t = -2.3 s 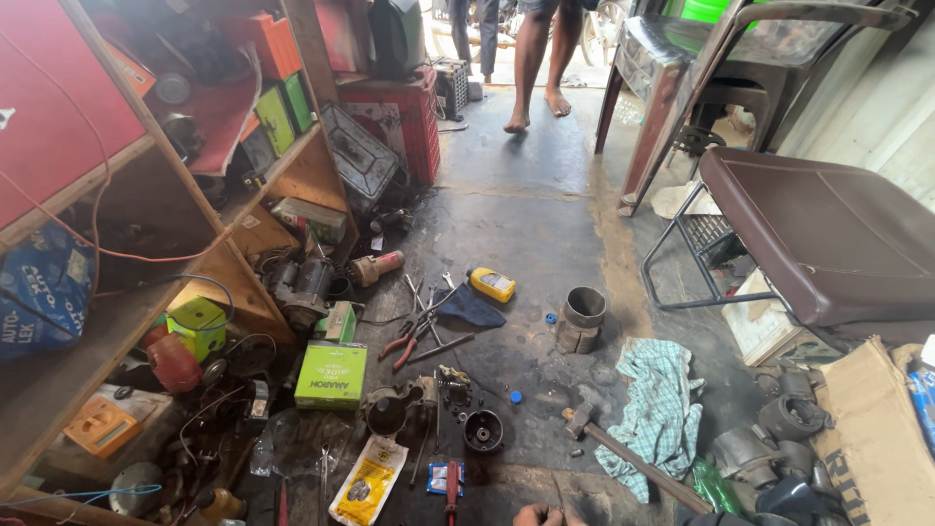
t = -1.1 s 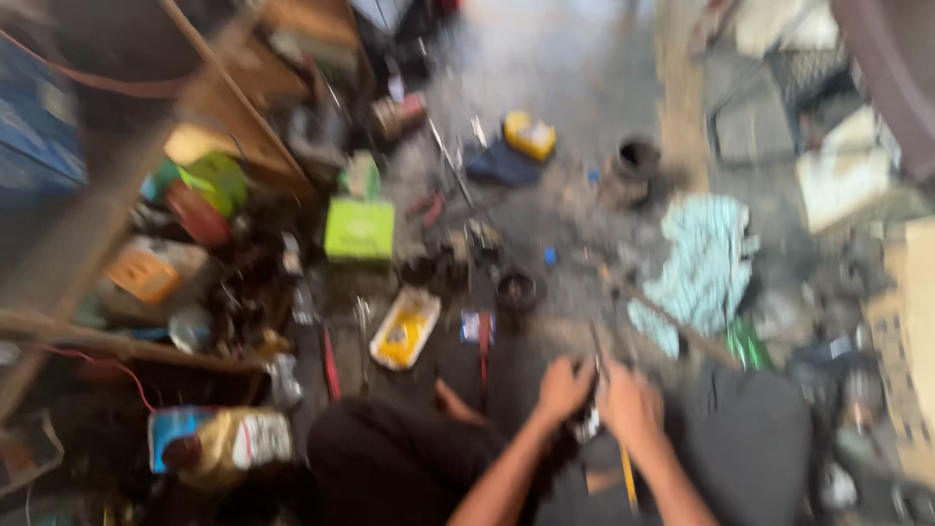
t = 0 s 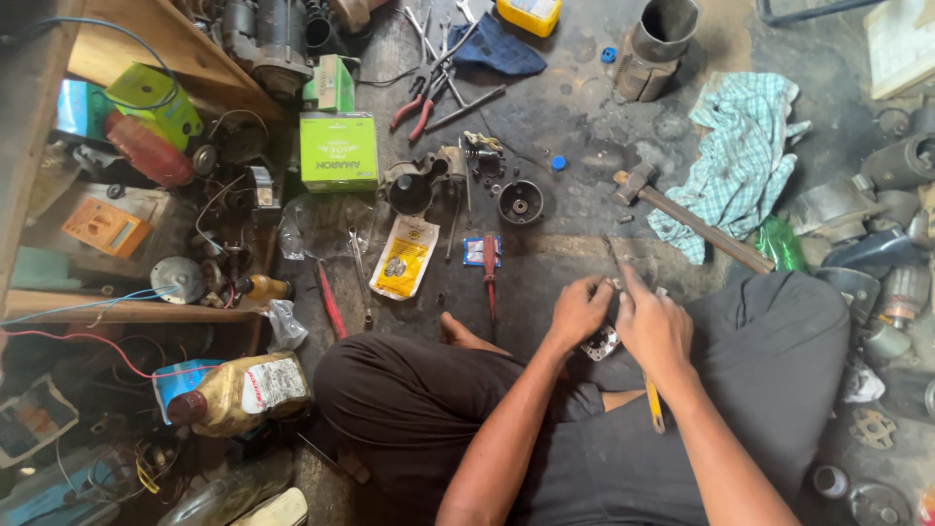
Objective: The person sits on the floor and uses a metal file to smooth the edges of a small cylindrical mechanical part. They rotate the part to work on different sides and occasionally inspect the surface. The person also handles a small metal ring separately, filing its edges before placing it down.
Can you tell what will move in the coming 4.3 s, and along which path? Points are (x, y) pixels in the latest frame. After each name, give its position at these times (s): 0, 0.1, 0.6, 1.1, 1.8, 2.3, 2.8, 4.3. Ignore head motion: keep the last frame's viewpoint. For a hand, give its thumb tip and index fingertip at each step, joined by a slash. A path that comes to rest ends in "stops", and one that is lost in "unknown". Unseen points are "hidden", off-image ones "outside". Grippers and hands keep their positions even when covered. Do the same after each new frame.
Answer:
flat metal file blade with yellow end: (634, 336) (634, 333) (634, 344) (637, 349) (637, 346) (620, 319) (615, 300) (620, 301)

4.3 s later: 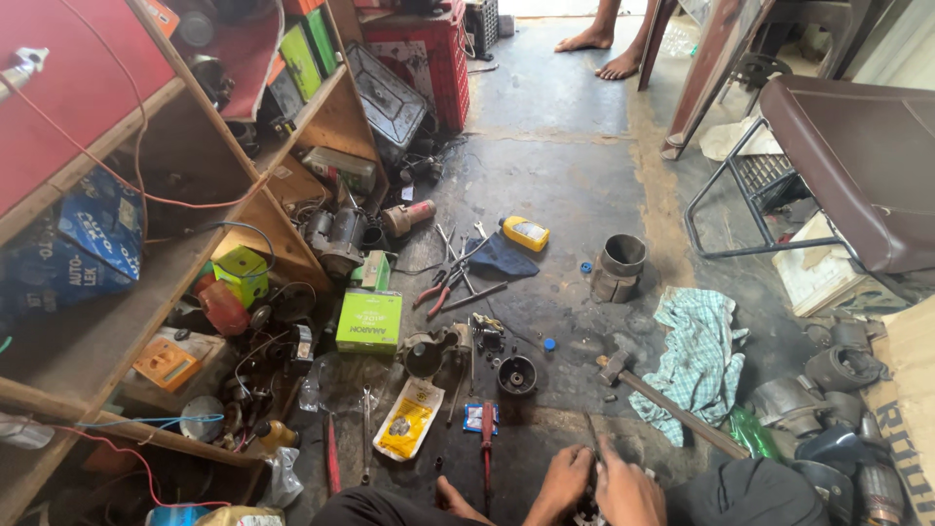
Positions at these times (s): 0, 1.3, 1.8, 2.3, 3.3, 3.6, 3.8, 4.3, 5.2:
flat metal file blade with yellow end: (605, 482) (617, 499) (616, 499) (615, 503) (626, 510) (624, 509) (624, 517) (622, 516) outside
right hand: (601, 473)/(603, 436) (607, 480)/(609, 444) (608, 477)/(610, 444) (610, 474)/(613, 438) (611, 473)/(607, 442) (610, 471)/(607, 438) (610, 472)/(606, 438) (609, 472)/(608, 439) (634, 496)/(632, 462)

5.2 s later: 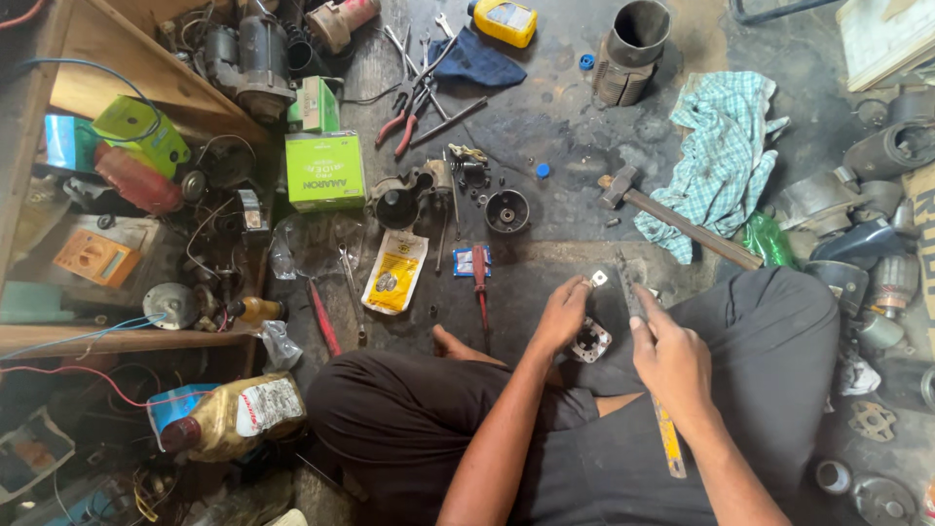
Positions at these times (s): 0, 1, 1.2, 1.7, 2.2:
flat metal file blade with yellow end: (650, 365) (631, 343) (630, 337) (703, 330) (629, 295)
left hand: (586, 283)/(592, 291) (591, 287)/(595, 284) (588, 286)/(594, 288) (525, 277)/(542, 274) (399, 446)/(360, 353)
right hand: (630, 326)/(630, 291) (612, 306)/(608, 271) (609, 300)/(606, 268) (686, 293)/(688, 262) (585, 363)/(619, 306)

